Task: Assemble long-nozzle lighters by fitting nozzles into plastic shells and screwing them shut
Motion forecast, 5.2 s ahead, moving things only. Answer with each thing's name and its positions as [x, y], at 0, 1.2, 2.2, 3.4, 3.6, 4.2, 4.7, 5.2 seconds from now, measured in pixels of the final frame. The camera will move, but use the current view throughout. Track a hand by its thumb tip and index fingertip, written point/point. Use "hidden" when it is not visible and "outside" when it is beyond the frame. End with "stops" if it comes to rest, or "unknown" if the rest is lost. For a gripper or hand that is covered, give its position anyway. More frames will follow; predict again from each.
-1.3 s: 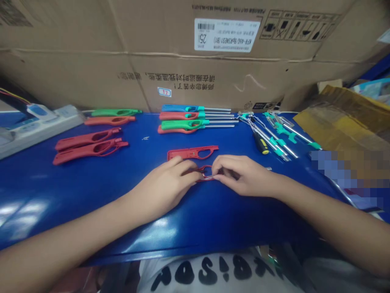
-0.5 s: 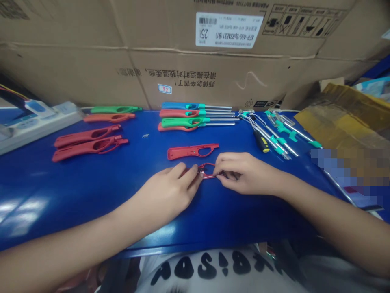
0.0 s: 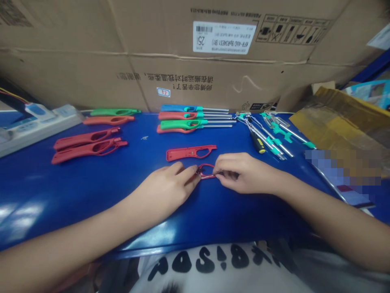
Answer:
metal nozzle with teal collar: hidden hidden [239, 167] [239, 167] [239, 167] [239, 167] [263, 162] [261, 163]
teal plastic trigger: hidden hidden hidden [232, 142] [230, 149] [226, 149] [207, 169] [205, 171]
left hand: [188, 185]/[198, 178] [189, 185]/[201, 179] [188, 182]/[202, 177] [194, 180]/[205, 174] [194, 178]/[205, 171] [192, 177]/[201, 170] [194, 179]/[200, 170] [196, 180]/[201, 170]
right hand: [221, 177]/[216, 180] [221, 176]/[217, 180] [240, 155]/[225, 148] [235, 137]/[231, 141] [230, 145]/[230, 142] [233, 151]/[232, 154] [215, 170]/[212, 173] [214, 174]/[213, 177]

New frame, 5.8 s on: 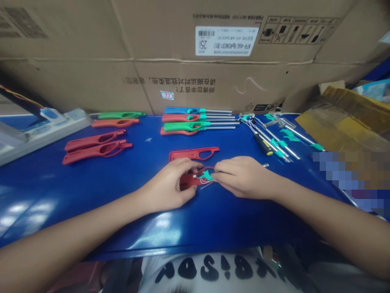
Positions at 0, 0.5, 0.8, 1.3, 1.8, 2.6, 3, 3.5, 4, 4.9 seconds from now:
red lighter shell base half: [195, 177] [195, 179] [195, 180] [193, 179] [193, 178] [192, 177] [197, 175] [196, 174] [199, 171] [207, 168]
metal nozzle with teal collar: [264, 165] [261, 165] [261, 166] [262, 167] [260, 164] [256, 161] [257, 160] [227, 171] [271, 164] [271, 164]
teal plastic trigger: [207, 175] [206, 179] [206, 181] [206, 182] [206, 181] [201, 175] [204, 173] [204, 172] [206, 170] [213, 167]
left hand: [194, 186]/[205, 169] [205, 180]/[205, 178] [205, 181]/[205, 178] [206, 181]/[205, 178] [204, 180]/[204, 176] [192, 183]/[201, 172] [192, 183]/[202, 182] [193, 183]/[205, 178] [193, 182]/[208, 177] [186, 181]/[213, 173]
right hand: [218, 179]/[219, 181] [216, 183]/[217, 185] [216, 184]/[219, 186] [213, 185]/[211, 178] [214, 186]/[207, 172] [218, 183]/[211, 180] [218, 178]/[217, 180] [228, 169]/[231, 174] [264, 140]/[257, 139] [279, 127]/[271, 117]

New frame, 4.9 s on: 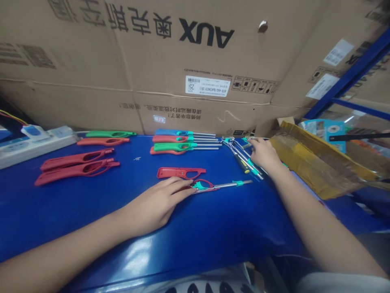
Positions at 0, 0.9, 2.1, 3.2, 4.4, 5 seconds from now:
clear lighter gas tank: hidden [198, 189] [187, 180] [183, 185] [185, 187] [185, 188]
left hand: [173, 200]/[199, 191] [194, 186]/[197, 184] [188, 182]/[188, 183] [189, 188]/[189, 182] [188, 189]/[189, 182] [189, 192]/[192, 185]
right hand: [253, 150]/[247, 141] [199, 194]/[195, 186] [198, 195]/[201, 191] [199, 190]/[200, 192] [200, 189]/[200, 192] [200, 186]/[199, 190]

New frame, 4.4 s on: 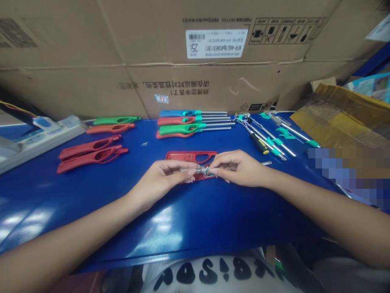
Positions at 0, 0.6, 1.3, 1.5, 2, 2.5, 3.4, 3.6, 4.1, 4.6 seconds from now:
clear lighter gas tank: [194, 171] [195, 173] [197, 172] [197, 172] [197, 172] [196, 172] [196, 173] [193, 173] [190, 175] [189, 177]
left hand: [198, 173]/[198, 166] [199, 177]/[202, 169] [202, 176]/[202, 169] [202, 175]/[202, 168] [203, 176]/[204, 169] [203, 175]/[202, 169] [201, 176]/[202, 169] [195, 177]/[197, 173] [189, 181]/[195, 174] [191, 182]/[195, 177]
right hand: [211, 173]/[211, 176] [210, 170]/[210, 174] [208, 171]/[210, 173] [208, 169]/[211, 169] [208, 172]/[211, 172] [209, 170]/[210, 169] [209, 170]/[209, 169] [210, 164]/[207, 162] [213, 166]/[205, 164] [217, 189]/[198, 177]

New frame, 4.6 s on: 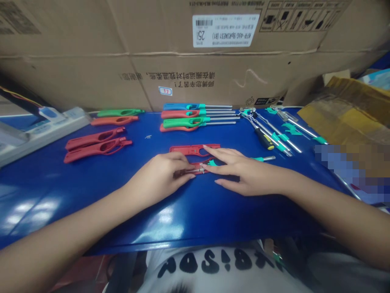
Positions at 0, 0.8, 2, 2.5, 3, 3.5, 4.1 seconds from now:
red lighter shell base half: [196, 169] [197, 169] [197, 167] [204, 166] [204, 165] [205, 165] [202, 167]
red lighter shell cover half: [193, 150] [193, 150] [193, 150] [193, 150] [193, 150] [193, 150] [204, 147]
metal nozzle with teal collar: [259, 160] [259, 160] [237, 164] [242, 163] [240, 163] [239, 164] [237, 164]
left hand: [194, 174]/[199, 171] [196, 173]/[197, 171] [194, 172]/[196, 167] [199, 185]/[213, 172] [197, 181]/[212, 170] [197, 180]/[210, 171] [186, 154]/[192, 145]
right hand: [220, 183]/[202, 170] [220, 184]/[202, 171] [224, 167]/[222, 168] [229, 164]/[227, 167] [232, 165]/[234, 166] [227, 159]/[221, 157] [227, 148]/[228, 148]

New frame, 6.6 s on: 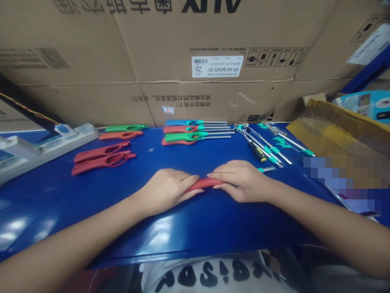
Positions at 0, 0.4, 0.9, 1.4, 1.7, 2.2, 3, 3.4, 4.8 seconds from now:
red lighter shell base half: [202, 186] [197, 183] [201, 178] [194, 168] [194, 168] [194, 172] [197, 177] [196, 172] [201, 180]
red lighter shell cover half: [202, 182] [197, 180] [201, 175] [194, 165] [194, 165] [193, 168] [195, 173] [196, 168] [199, 177]
metal nozzle with teal collar: [264, 169] [260, 163] [263, 157] [235, 158] [230, 160] [224, 165] [225, 169] [226, 167] [222, 175]
black and yellow screwdriver: [258, 153] [258, 153] [258, 153] [258, 153] [258, 153] [258, 153] [258, 153] [258, 153] [176, 141]
left hand: [201, 191]/[198, 181] [199, 187]/[196, 180] [196, 183]/[196, 178] [187, 172]/[188, 167] [187, 173]/[187, 168] [194, 178]/[186, 185] [196, 183]/[191, 187] [192, 176]/[194, 164] [196, 190]/[200, 178]
right hand: [217, 184]/[208, 180] [218, 178]/[207, 176] [218, 176]/[217, 173] [232, 163]/[231, 156] [230, 163]/[226, 160] [222, 172]/[214, 167] [224, 171]/[219, 174] [220, 173]/[223, 169] [170, 147]/[168, 143]

